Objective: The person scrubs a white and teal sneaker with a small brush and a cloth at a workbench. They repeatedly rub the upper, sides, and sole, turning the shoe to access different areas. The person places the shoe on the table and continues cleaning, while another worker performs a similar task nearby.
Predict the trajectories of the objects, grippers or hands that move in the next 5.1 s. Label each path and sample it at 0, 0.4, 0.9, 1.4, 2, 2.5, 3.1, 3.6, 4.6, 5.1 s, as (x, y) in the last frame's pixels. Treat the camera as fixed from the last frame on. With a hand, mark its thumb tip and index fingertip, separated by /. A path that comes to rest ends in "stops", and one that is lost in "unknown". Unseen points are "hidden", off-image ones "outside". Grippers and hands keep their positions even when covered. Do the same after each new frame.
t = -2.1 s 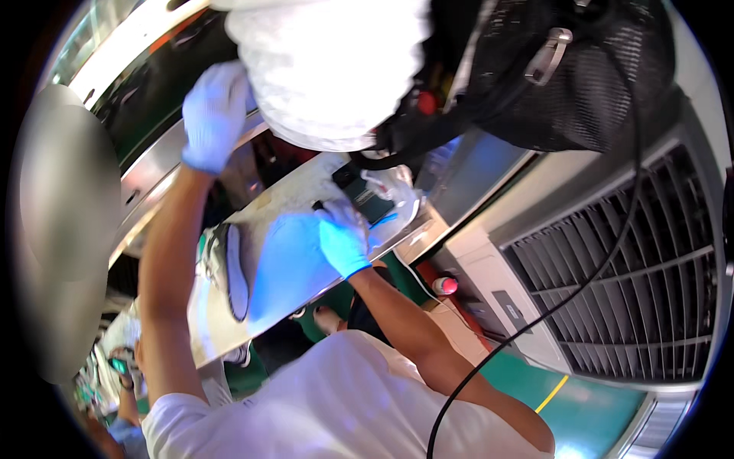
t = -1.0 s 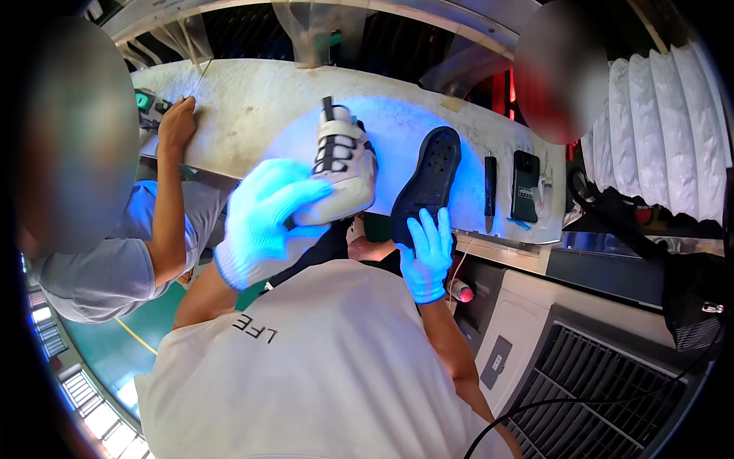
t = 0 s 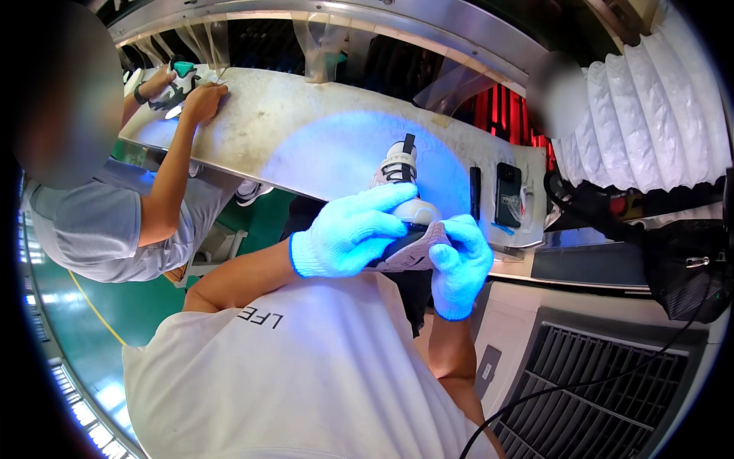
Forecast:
white and teal sneaker upper: (401, 186) (388, 200) (385, 193) (390, 191) (405, 199) (409, 180) (393, 186) (400, 189) (382, 172) (382, 157)
black sole with pale tread: (413, 248) (398, 265) (399, 261) (375, 260) (369, 253) (366, 227) (362, 228) (366, 234) (343, 210) (343, 196)
left hand: (390, 238)/(394, 229) (392, 274)/(372, 254) (394, 267)/(371, 256) (370, 262)/(380, 228) (357, 265)/(367, 223) (348, 234)/(356, 200) (345, 231)/(354, 194) (351, 242)/(357, 199) (324, 208)/(333, 170) (317, 193)/(326, 157)
right hand: (425, 247)/(435, 225) (388, 266)/(411, 254) (396, 261)/(415, 260) (367, 262)/(411, 229) (345, 249)/(395, 206) (339, 226)/(382, 196) (334, 232)/(386, 210) (339, 239)/(379, 214) (322, 224)/(364, 188) (326, 213)/(366, 179)

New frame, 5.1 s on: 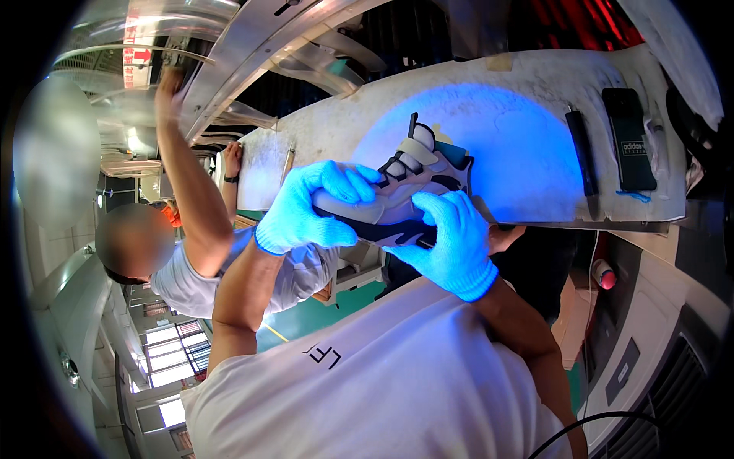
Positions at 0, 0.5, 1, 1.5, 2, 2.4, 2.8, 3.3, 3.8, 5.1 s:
white and teal sneaker upper: (403, 180) (402, 165) (414, 183) (411, 184) (412, 173) (414, 179) (457, 172) (449, 217) (390, 241) (458, 240)
black sole with pale tread: (392, 231) (393, 209) (403, 226) (393, 224) (411, 208) (395, 228) (439, 220) (454, 263) (376, 253) (455, 331)
left hand: (352, 245)/(348, 204) (370, 213)/(379, 165) (371, 246)/(395, 175) (350, 244)/(381, 187) (404, 227)/(382, 173) (400, 240)/(392, 191) (430, 279)/(431, 220) (469, 292)/(459, 252) (391, 319)/(373, 300) (462, 349)/(483, 312)
right hand: (392, 245)/(416, 198) (379, 224)/(401, 171) (393, 242)/(430, 190) (406, 237)/(433, 191) (395, 226)/(419, 184) (413, 243)/(446, 186) (447, 257)/(485, 202) (412, 299)/(437, 209) (371, 317)/(378, 267) (446, 351)/(473, 317)

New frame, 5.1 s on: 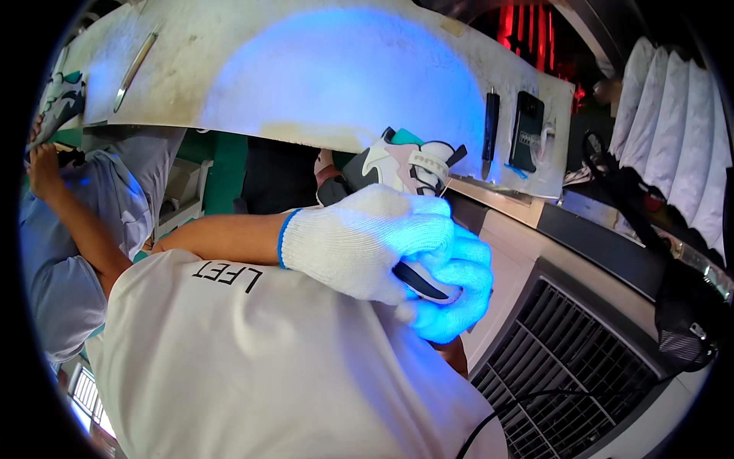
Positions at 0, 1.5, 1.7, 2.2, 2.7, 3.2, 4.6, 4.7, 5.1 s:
white and teal sneaker upper: (404, 178) (389, 104) (399, 99) (392, 110) (393, 98) (380, 88) (453, 111) (453, 113) (437, 46)
black sole with pale tread: (407, 275) (412, 189) (406, 176) (387, 161) (390, 161) (391, 167) (487, 131) (494, 144) (449, 108)
left hand: (410, 293)/(438, 253) (409, 200)/(429, 164) (403, 202)/(423, 161) (355, 167)/(370, 141) (364, 171)/(369, 138) (388, 161)/(405, 133) (428, 168)/(451, 85) (425, 171)/(463, 89) (413, 137)/(424, 14)
right hand: (403, 299)/(440, 258) (399, 195)/(424, 159) (393, 192)/(423, 147) (389, 186)/(422, 136) (383, 177)/(423, 126) (394, 162)/(409, 124) (522, 160)/(515, 77) (520, 180)/(514, 84) (486, 67)/(488, 44)

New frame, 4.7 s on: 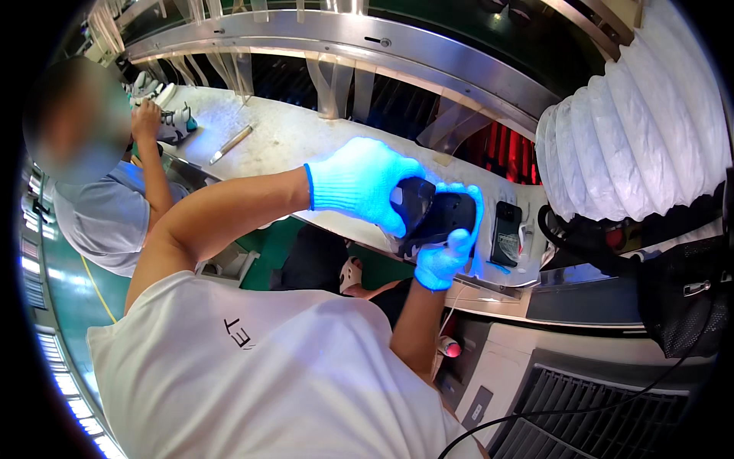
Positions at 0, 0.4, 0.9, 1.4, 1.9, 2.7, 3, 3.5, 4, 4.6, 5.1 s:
white and teal sneaker upper: (413, 199) (409, 162) (353, 254) (346, 262) (345, 262) (346, 262) (346, 255) (371, 240) (382, 257) (326, 203) (336, 207)
black sole with pale tread: (444, 218) (417, 201) (338, 293) (331, 298) (327, 295) (336, 286) (334, 283) (348, 280) (354, 301) (324, 238) (333, 240)
left hand: (395, 234)/(421, 185) (397, 222)/(402, 144) (342, 309)/(338, 260) (327, 305)/(327, 278) (326, 301)/(320, 275) (333, 295)/(345, 242) (340, 304)/(349, 231) (364, 300)/(362, 216) (367, 306)/(381, 255) (306, 263)/(307, 181) (316, 267)/(318, 180)
right hand: (455, 233)/(462, 182) (433, 169)/(444, 159) (333, 306)/(352, 276) (329, 315)/(347, 287) (326, 303)/(342, 283) (333, 298)/(364, 271) (322, 299)/(373, 247) (347, 296)/(399, 230) (350, 307)/(413, 255) (441, 216)/(466, 199) (456, 214)/(471, 207)

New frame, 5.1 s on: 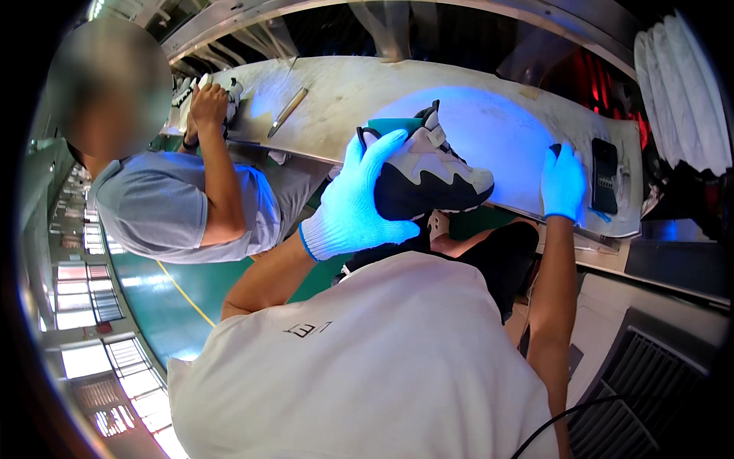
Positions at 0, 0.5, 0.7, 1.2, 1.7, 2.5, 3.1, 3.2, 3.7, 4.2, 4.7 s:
white and teal sneaker upper: (424, 158) (421, 137) (422, 130) (433, 134) (422, 140) (413, 140) (466, 133) (450, 141) (465, 133) (458, 125) (459, 127)
black sole with pale tread: (427, 197) (423, 179) (421, 174) (425, 175) (416, 179) (413, 169) (458, 169) (448, 174) (468, 163) (461, 156) (456, 155)
black-handled blade tool: (556, 166) (480, 120) (485, 133) (487, 138) (476, 151) (527, 141) (540, 151) (535, 156) (520, 137) (494, 114) (483, 117)
left hand: (409, 231)/(399, 130) (405, 209)/(417, 112) (407, 202)/(418, 107) (414, 205)/(431, 121) (404, 207)/(408, 129) (376, 183)/(380, 128) (425, 157)/(429, 110) (405, 154)/(406, 117) (448, 170)/(457, 84) (438, 162)/(449, 99) (442, 160)/(450, 113)
right hand: (547, 153)/(562, 144) (495, 68)/(475, 79) (496, 76)/(474, 90) (520, 93)/(500, 114) (508, 100)/(491, 121) (513, 109)/(517, 118) (519, 125)/(516, 126) (504, 127)/(507, 129) (487, 111)/(497, 122) (531, 63)/(505, 79) (520, 68)/(497, 86)

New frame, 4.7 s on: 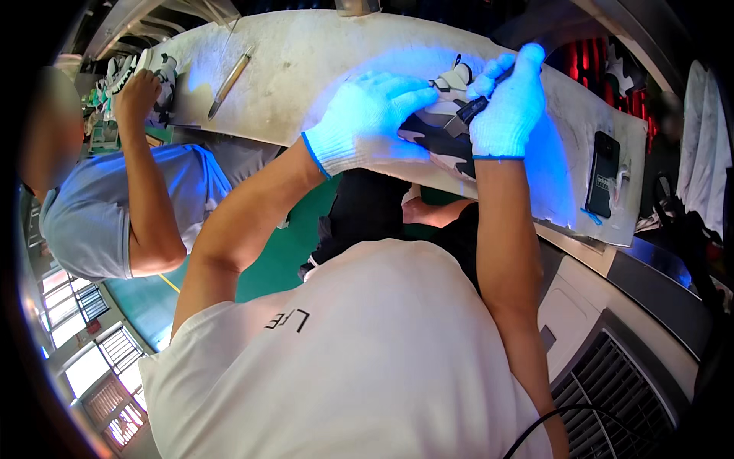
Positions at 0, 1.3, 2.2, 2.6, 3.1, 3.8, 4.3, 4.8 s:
white and teal sneaker upper: (444, 108) (451, 106) (450, 109) (447, 125) (434, 143) (432, 147) (429, 160) (425, 142)
black sole with pale tread: (438, 143) (442, 145) (448, 153) (436, 165) (427, 184) (421, 190) (423, 203) (423, 191)
black-handled blade tool: (479, 101) (493, 102) (496, 119) (541, 169) (500, 190) (476, 202) (476, 210) (476, 169)
left hand: (419, 147)/(433, 90) (425, 162)/(440, 100) (445, 178)/(450, 116) (417, 175)/(453, 77) (409, 189)/(430, 93) (402, 199)/(432, 102) (403, 205)/(424, 118) (444, 156)/(431, 123)
right hand: (533, 42)/(499, 60) (534, 58)/(520, 74) (536, 75)/(513, 87) (551, 121)/(544, 134) (541, 138)/(518, 145) (493, 148)/(480, 154) (494, 158)/(493, 150) (500, 116)/(478, 121)

